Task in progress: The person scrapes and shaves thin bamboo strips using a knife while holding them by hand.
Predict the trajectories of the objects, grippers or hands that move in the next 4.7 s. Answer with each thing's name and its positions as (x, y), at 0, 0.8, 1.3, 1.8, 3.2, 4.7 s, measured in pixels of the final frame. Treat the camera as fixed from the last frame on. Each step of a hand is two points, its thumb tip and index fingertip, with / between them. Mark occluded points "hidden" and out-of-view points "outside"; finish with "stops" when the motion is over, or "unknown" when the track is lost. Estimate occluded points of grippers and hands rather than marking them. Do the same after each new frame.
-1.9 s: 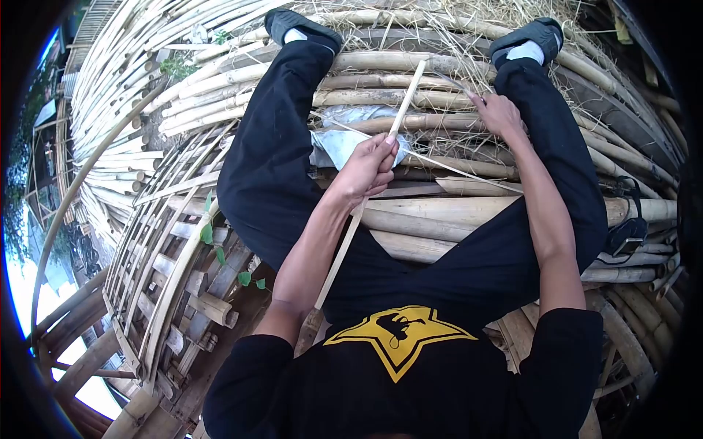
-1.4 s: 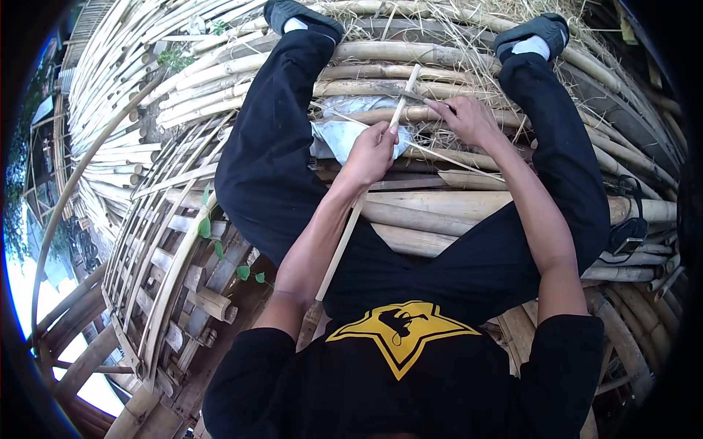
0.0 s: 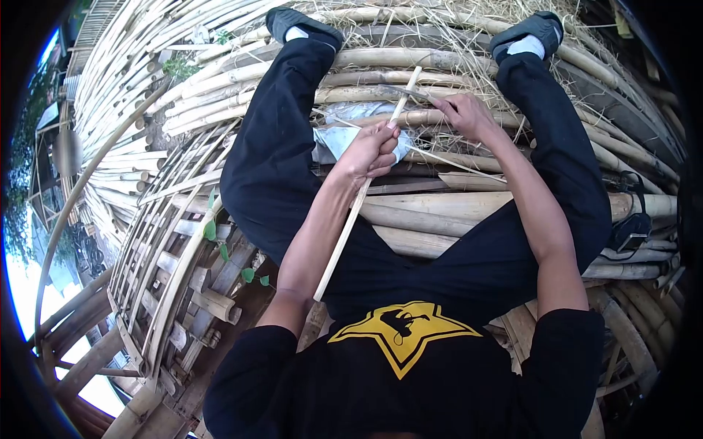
thin bamboo strip: (368, 182) (363, 184) (366, 168) (371, 142) (318, 116) (389, 194)
knife with black handle: (425, 98) (425, 89) (421, 68) (410, 104) (470, 104) (415, 129)
left hand: (395, 124)/(396, 136) (386, 120)/(389, 133) (381, 105)/(386, 117) (336, 88)/(349, 90) (375, 131)/(349, 106) (402, 140)/(413, 147)
right hand: (432, 101)/(443, 113) (435, 90)/(452, 106) (422, 77)/(434, 108) (400, 116)/(409, 132) (479, 128)/(497, 123) (427, 148)/(440, 147)

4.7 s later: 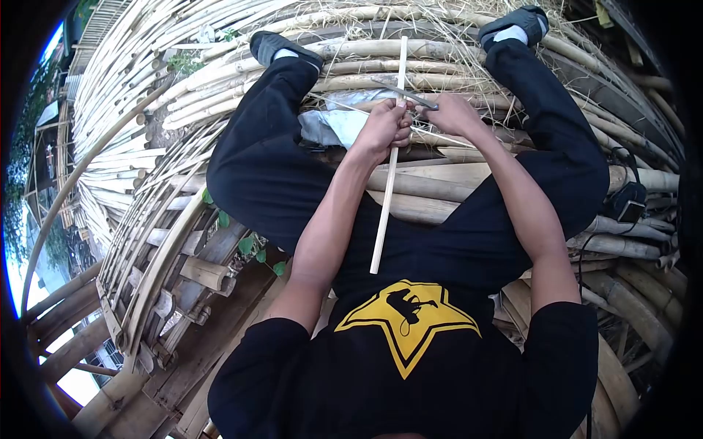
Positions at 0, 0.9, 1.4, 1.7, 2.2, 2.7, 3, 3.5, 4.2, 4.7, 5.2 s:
thin bamboo strip: (393, 154) (385, 161) (382, 163) (379, 151) (379, 146) (379, 157) (377, 149) (381, 164) (383, 148) (381, 153) (378, 165)
knife with black handle: (415, 99) (409, 112) (429, 90) (444, 74) (406, 104) (466, 78) (411, 91) (411, 104) (417, 81) (412, 97) (474, 70)
left hand: (405, 101)/(415, 108) (409, 114)/(413, 122) (407, 115)/(409, 122) (395, 100)/(406, 107) (396, 104)/(399, 114) (399, 125)/(399, 134) (400, 104)/(404, 115) (403, 119)/(398, 129) (403, 104)/(409, 117) (405, 111)/(399, 116) (401, 129)/(402, 136)
right hand: (427, 115)/(439, 116) (427, 125)/(437, 128) (440, 104)/(443, 105) (449, 85)/(455, 88) (423, 117)/(428, 116) (470, 90)/(474, 90) (428, 105)/(433, 104) (430, 112)/(434, 111) (433, 97)/(438, 97) (431, 104)/(434, 103) (478, 81)/(482, 82)

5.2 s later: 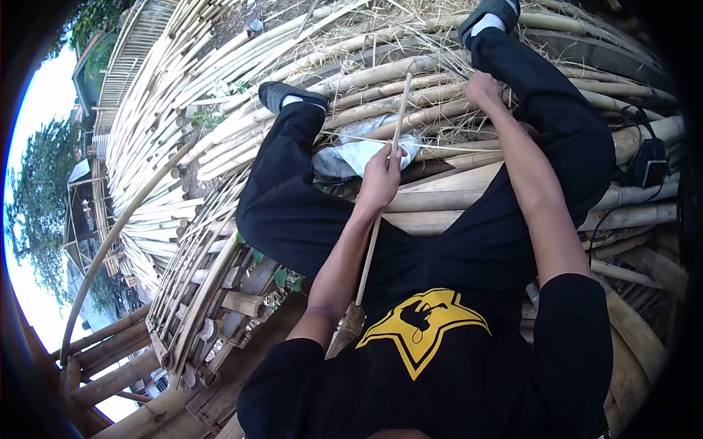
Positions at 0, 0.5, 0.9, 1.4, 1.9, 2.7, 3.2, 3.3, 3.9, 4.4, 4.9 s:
thin bamboo strip: (386, 189) (384, 169) (381, 168) (377, 164) (367, 160) (383, 162) (383, 179) (383, 186) (383, 181) (382, 186) (369, 181)
knife with black handle: (461, 74) (425, 104) (422, 103) (399, 117) (406, 113) (397, 102) (399, 118) (404, 109) (400, 119) (405, 115) (448, 72)
left hand: (398, 151)/(403, 157) (386, 123)/(399, 132) (374, 120)/(383, 123) (376, 115)/(367, 117) (344, 116)/(341, 121) (383, 116)/(395, 116) (387, 129)/(394, 134) (389, 134)/(395, 138) (388, 132)/(397, 134) (389, 133)/(396, 137) (373, 130)/(382, 132)
right hand: (467, 83)/(473, 83) (424, 108)/(439, 121) (422, 113)/(433, 110) (400, 124)/(410, 116) (412, 123)/(420, 110) (403, 107)/(420, 110) (405, 118)/(417, 123) (414, 106)/(426, 114) (403, 121)/(421, 128) (408, 116)/(424, 121) (442, 71)/(454, 84)

